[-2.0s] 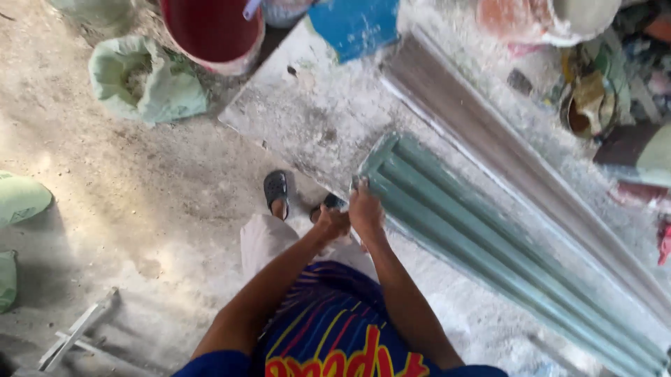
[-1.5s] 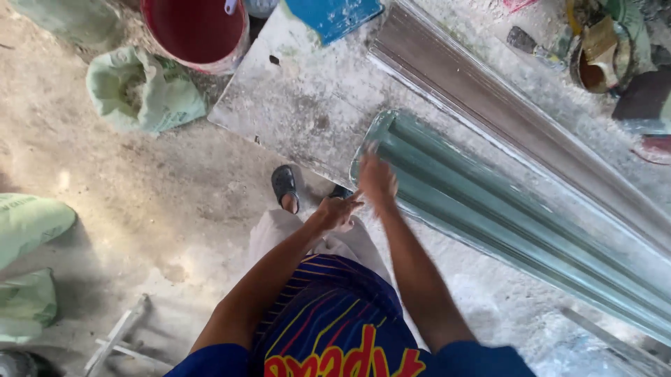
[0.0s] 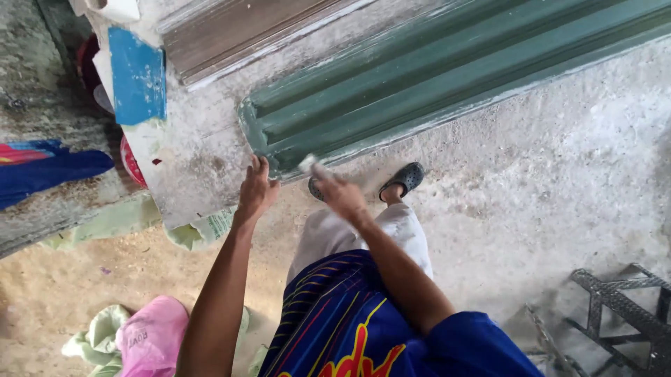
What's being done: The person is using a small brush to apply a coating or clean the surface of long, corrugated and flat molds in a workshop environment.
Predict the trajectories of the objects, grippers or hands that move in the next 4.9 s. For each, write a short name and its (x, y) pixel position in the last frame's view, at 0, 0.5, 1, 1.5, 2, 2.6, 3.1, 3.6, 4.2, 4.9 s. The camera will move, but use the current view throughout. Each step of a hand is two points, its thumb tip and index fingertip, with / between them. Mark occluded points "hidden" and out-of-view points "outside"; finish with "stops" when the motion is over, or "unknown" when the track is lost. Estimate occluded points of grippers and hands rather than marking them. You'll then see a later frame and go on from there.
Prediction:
long green corrugated mold: (461, 68) (469, 62) (475, 53) (489, 42) (509, 38) (501, 31) (517, 25) (515, 27) outside outside
small brush with red handle: (318, 171) (438, 124) (509, 91) (590, 59) (540, 114) (640, 79) outside outside outside outside
left hand: (277, 179)/(265, 154) (355, 144)/(341, 109) (387, 146)/(372, 105) (380, 149)/(370, 107) (402, 144)/(418, 80) (401, 139)/(417, 73) (395, 146)/(408, 80) (417, 139)/(397, 83) (592, 16)/outside outside
right hand: (318, 182)/(313, 164) (437, 152)/(432, 139) (511, 113)/(502, 103) (580, 84)/(583, 61) (542, 115)/(540, 107) (635, 80)/(625, 71) outside outside outside outside

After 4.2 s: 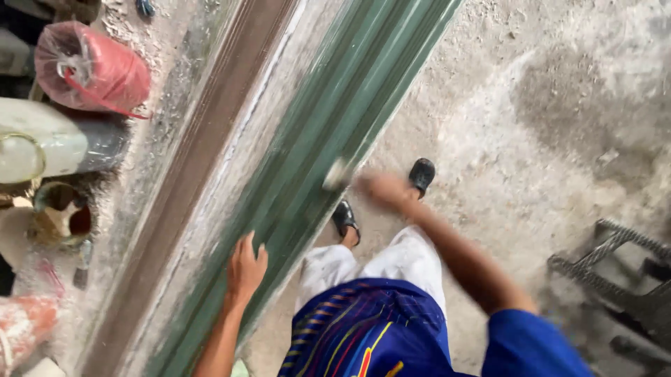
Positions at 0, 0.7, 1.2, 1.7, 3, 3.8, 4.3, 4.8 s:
long green corrugated mold: (304, 168) (348, 102) (385, 51) (412, 4) outside outside outside outside
small brush with red handle: (344, 177) (427, 53) outside outside outside outside outside outside
left hand: (261, 247)/(252, 231) (335, 168)/(306, 159) (332, 162)/(305, 161) (378, 79)/(346, 79) outside/(439, 4) (478, 14)/(426, 22) unknown
right hand: (371, 180)/(363, 178) (450, 63)/(440, 64) outside outside outside outside outside outside

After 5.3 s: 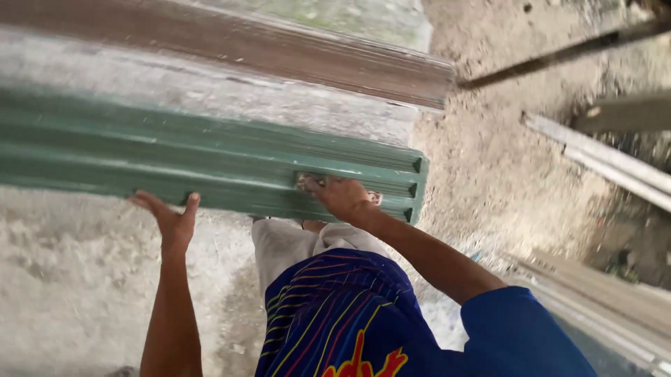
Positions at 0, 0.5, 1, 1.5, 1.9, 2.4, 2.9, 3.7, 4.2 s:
long green corrugated mold: (189, 162) (173, 172) (175, 182) (124, 178) (33, 159) (10, 155) (15, 153) (113, 156) (152, 164)
small brush with red handle: (320, 185) (261, 190) (203, 189) (87, 164) (39, 174) (39, 171) (101, 193) (365, 148) (243, 117)
left hand: (200, 198)/(138, 194) (193, 195)/(134, 194) (191, 206)/(133, 197) (182, 210)/(136, 198) (103, 195)/(55, 198) (100, 198)/(57, 198) (95, 198)/(59, 197) (141, 178)/(75, 193) (129, 175)/(64, 191)
right hand: (319, 201)/(314, 188) (266, 204)/(258, 190) (214, 201)/(201, 187) (95, 175)/(90, 163) (41, 185)/(43, 170) (37, 184)/(43, 168) (95, 207)/(104, 188) (361, 157)/(358, 140) (237, 125)/(238, 114)

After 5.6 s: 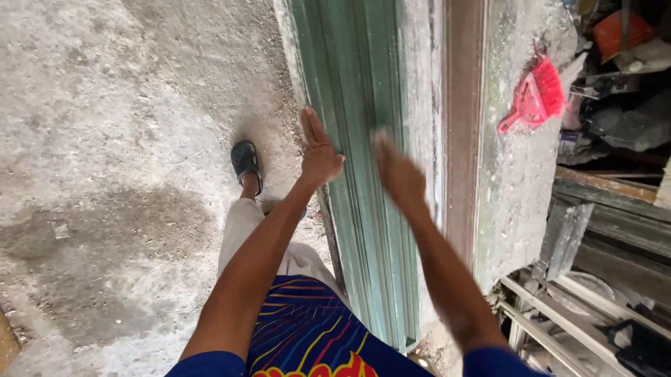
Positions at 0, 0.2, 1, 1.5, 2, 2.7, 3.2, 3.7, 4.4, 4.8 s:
long green corrugated mold: (354, 115) (359, 138) (358, 201) (349, 208) (344, 182) (359, 132) (356, 117) (331, 33) outside outside
small brush with red handle: (383, 145) (374, 36) (421, 351) outside (428, 342) (428, 231) (414, 106) (433, 237) outside outside
left hand: (341, 156)/(305, 114) (340, 158)/(305, 117) (346, 154)/(317, 123) (341, 143)/(319, 114) (336, 145)/(311, 109) (348, 146)/(317, 104) (346, 153)/(315, 110) (298, 128)/(313, 86) outside outside
right hand: (378, 149)/(380, 136) (371, 40)/(373, 40) (418, 352)/(420, 338) outside (427, 346)/(427, 333) (420, 238)/(427, 225) (412, 118)/(414, 106) (427, 233)/(432, 234) outside outside

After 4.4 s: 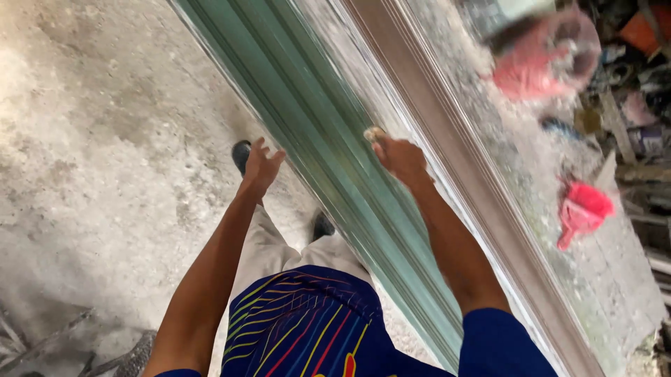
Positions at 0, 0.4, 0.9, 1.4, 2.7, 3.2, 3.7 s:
long green corrugated mold: (330, 162) (285, 83) (259, 42) (246, 16) (285, 71) (353, 173) (388, 220)
small brush with red handle: (376, 137) (305, 16) outside outside (384, 204) (346, 254) (441, 256)
left hand: (285, 148)/(261, 137) (242, 31)/(181, 6) (241, 24)/(178, 3) (244, 24)/(183, 4) (239, 32)/(182, 11) (254, 96)/(257, 57) (305, 32)/(300, 13)
right hand: (375, 146)/(376, 135) (303, 26)/(313, 19) outside outside (380, 172)/(385, 183) (376, 250)/(354, 251) (462, 251)/(440, 248)

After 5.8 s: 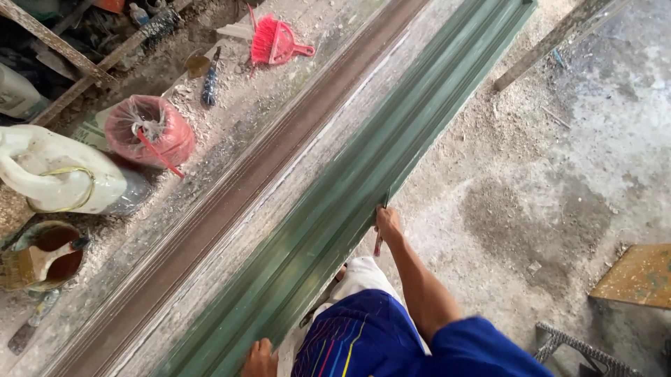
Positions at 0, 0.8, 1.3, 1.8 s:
long green corrugated mold: (346, 199) (335, 208) (306, 250) (291, 260)
right hand: (380, 205)/(375, 219) (375, 202)/(373, 217) (373, 196)/(371, 216) (372, 195)/(378, 206)

